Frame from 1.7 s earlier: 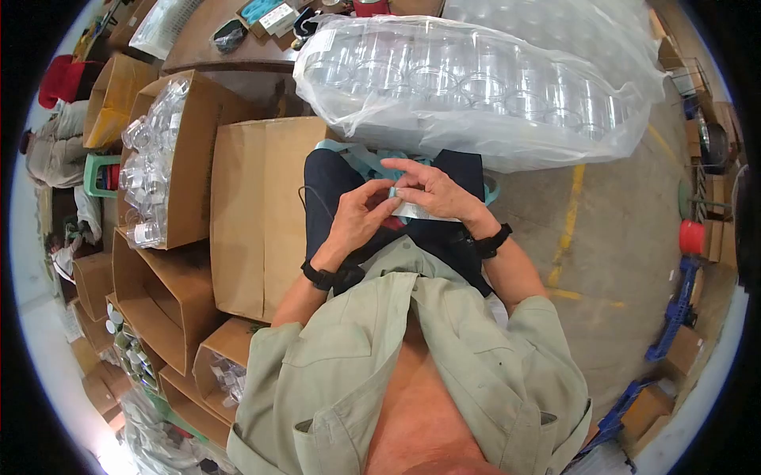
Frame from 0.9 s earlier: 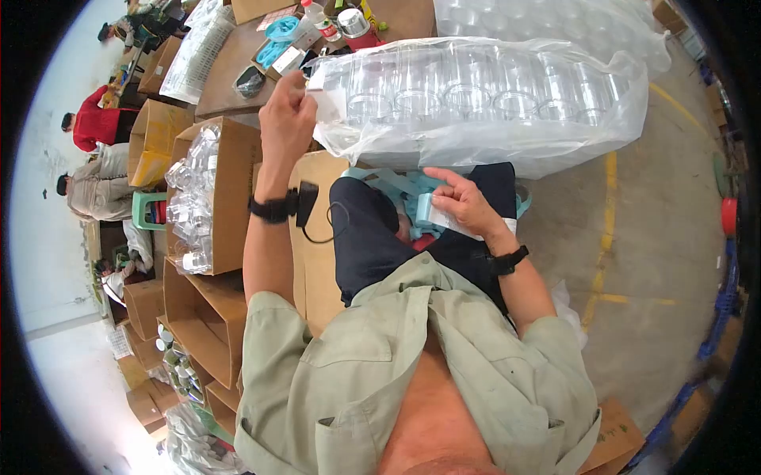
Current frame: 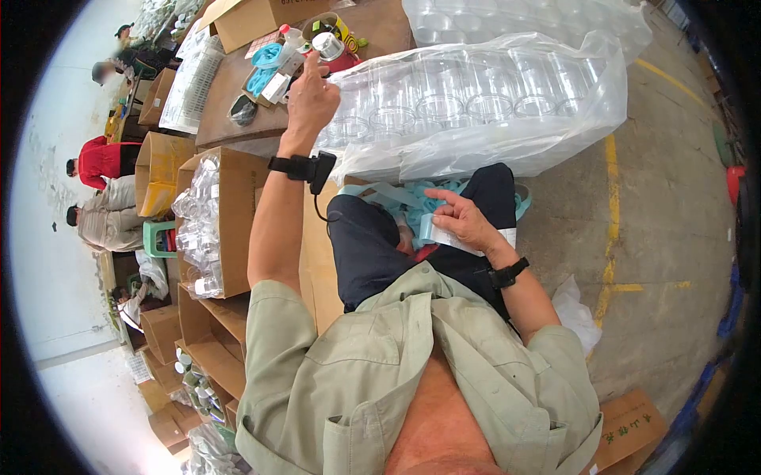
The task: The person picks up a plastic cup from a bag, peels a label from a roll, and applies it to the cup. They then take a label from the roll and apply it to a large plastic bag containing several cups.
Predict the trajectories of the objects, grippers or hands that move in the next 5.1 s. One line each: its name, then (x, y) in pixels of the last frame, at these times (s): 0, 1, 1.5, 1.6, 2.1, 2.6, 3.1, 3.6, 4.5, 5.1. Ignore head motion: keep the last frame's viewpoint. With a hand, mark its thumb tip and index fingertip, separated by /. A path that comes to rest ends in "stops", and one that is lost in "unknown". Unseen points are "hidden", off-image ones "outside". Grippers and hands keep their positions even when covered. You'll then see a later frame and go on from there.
strip of white labels on blue backing: (446, 235) (408, 223) (414, 222) (421, 227) (424, 226) (460, 219) (466, 218) (456, 216) (442, 217) (430, 228)
white label: hidden hidden hidden hidden (399, 219) (344, 103) hidden hidden (383, 88) (383, 88)
left hand: (329, 84)/(315, 53) (388, 204)/(384, 179) (388, 223)/(383, 202) (410, 230)/(405, 209) (397, 215)/(404, 205) (329, 94)/(323, 65) (344, 79)/(345, 47) (388, 77)/(365, 49) (398, 108)/(376, 77) (404, 124)/(401, 90)
right hand: (435, 221)/(426, 194) (401, 213)/(387, 179) (418, 216)/(404, 183) (412, 216)/(398, 184) (424, 214)/(410, 182) (454, 204)/(447, 172) (464, 204)/(457, 174) (460, 207)/(453, 176) (451, 211)/(442, 184) (439, 220)/(425, 190)

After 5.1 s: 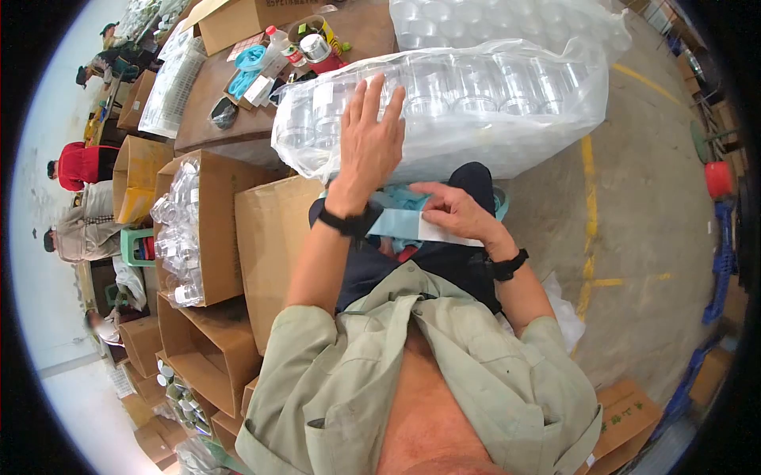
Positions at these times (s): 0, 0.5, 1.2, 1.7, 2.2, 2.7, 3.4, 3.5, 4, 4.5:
strip of white labels on blue backing: (419, 226) (408, 214) (424, 217) (447, 199) (457, 203) (460, 203) (456, 213) (453, 213) (447, 214) (462, 211)
white label: hidden hidden hidden (386, 88) hidden hidden (418, 78) stops
left hand: (395, 122)/(394, 89) (379, 202)/(376, 175) (409, 210)/(413, 195) (372, 78)/(373, 57) (388, 60)/(379, 38) (434, 72)/(409, 37) (444, 186)/(437, 152) (433, 198)/(432, 166) (432, 215)/(432, 191) (417, 184)/(423, 170)
right hand: (427, 217)/(412, 188) (426, 209)/(413, 173) (430, 210)/(416, 177) (467, 194)/(460, 164) (474, 198)/(466, 170) (471, 199)/(463, 171) (454, 204)/(448, 165) (450, 204)/(444, 164) (445, 207)/(439, 169) (467, 204)/(461, 166)

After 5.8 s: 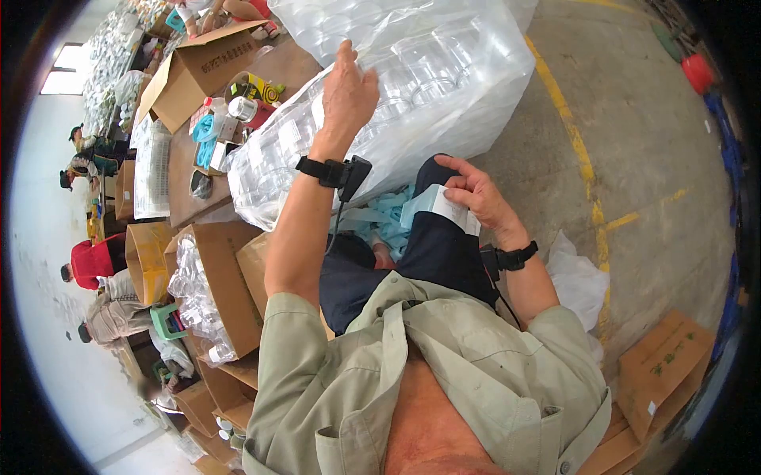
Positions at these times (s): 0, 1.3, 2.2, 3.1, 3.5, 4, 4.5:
strip of white labels on blue backing: (440, 205) (395, 216) (426, 218) (473, 208) (482, 213) (476, 213) (458, 216)
white label: hidden hidden (402, 213) hidden hidden hidden (409, 66)
left hand: (371, 72)/(346, 42) (356, 204)/(346, 181) (398, 211)/(400, 194) (367, 66)/(365, 31) (398, 51)/(392, 18) (427, 74)/(432, 59) (436, 195)/(440, 159)
right hand: (448, 195)/(437, 162) (411, 213)/(400, 171) (429, 213)/(409, 171) (480, 201)/(473, 159) (490, 207)/(484, 166) (482, 208)/(475, 167) (459, 209)/(453, 162)

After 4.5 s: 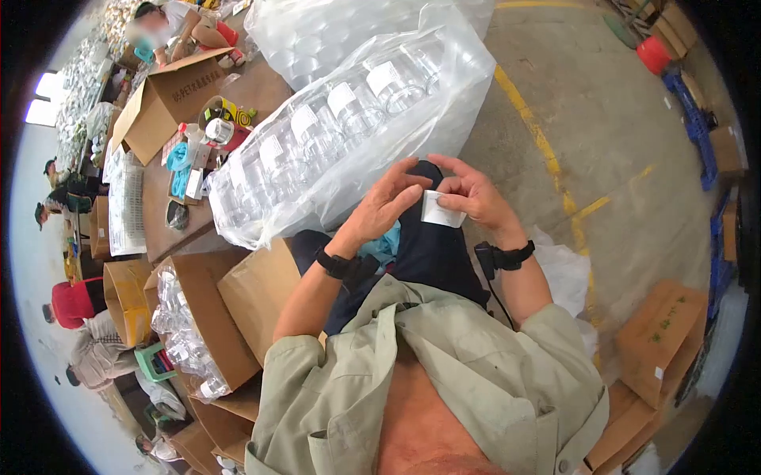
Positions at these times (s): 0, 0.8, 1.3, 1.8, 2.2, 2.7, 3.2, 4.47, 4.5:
strip of white labels on blue backing: (441, 209) (415, 225) (434, 205) (461, 193) (470, 193) (466, 195) (456, 201) (427, 217) (426, 218)
white label: hidden (403, 215) (395, 192) hidden hidden hidden hidden hidden hidden
left hand: (419, 191)/(418, 158) (407, 222)/(408, 206) (388, 188)/(393, 171) (388, 57)/(393, 26) (394, 51)/(402, 18) (429, 44)/(404, 13) (433, 63)/(441, 51) (462, 35)/outside (458, 34)/outside
right hand: (442, 201)/(430, 160) (411, 219)/(392, 177) (452, 202)/(435, 162) (487, 195)/(478, 154) (494, 196)/(486, 156) (491, 198)/(483, 159) (479, 200)/(469, 162) (448, 214)/(434, 175) (446, 214)/(432, 176)

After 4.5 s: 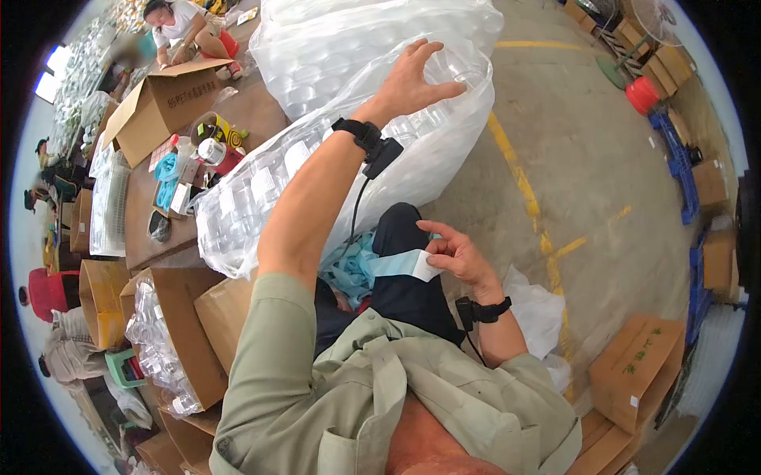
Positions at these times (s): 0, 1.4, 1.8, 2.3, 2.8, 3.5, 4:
strip of white labels on blue backing: (410, 265) (360, 274) (347, 275) (331, 281) (343, 289) (307, 234) (309, 236)
clear plastic cup: (446, 85) (254, 176) stops
white label: hidden hidden hidden hidden (323, 289) (248, 185) hidden
left hand: (460, 88)/(438, 44) (260, 201)/(232, 134) (336, 282)/(326, 244) (307, 285)/(288, 265) (320, 285)/(324, 269) (221, 177)/(214, 167) (256, 170)/(250, 163)
right hand: (430, 262)/(419, 224) (375, 267)/(355, 229) (345, 267)/(320, 230) (341, 276)/(321, 240) (345, 281)/(317, 251) (307, 212)/(283, 159) (307, 215)/(278, 160)

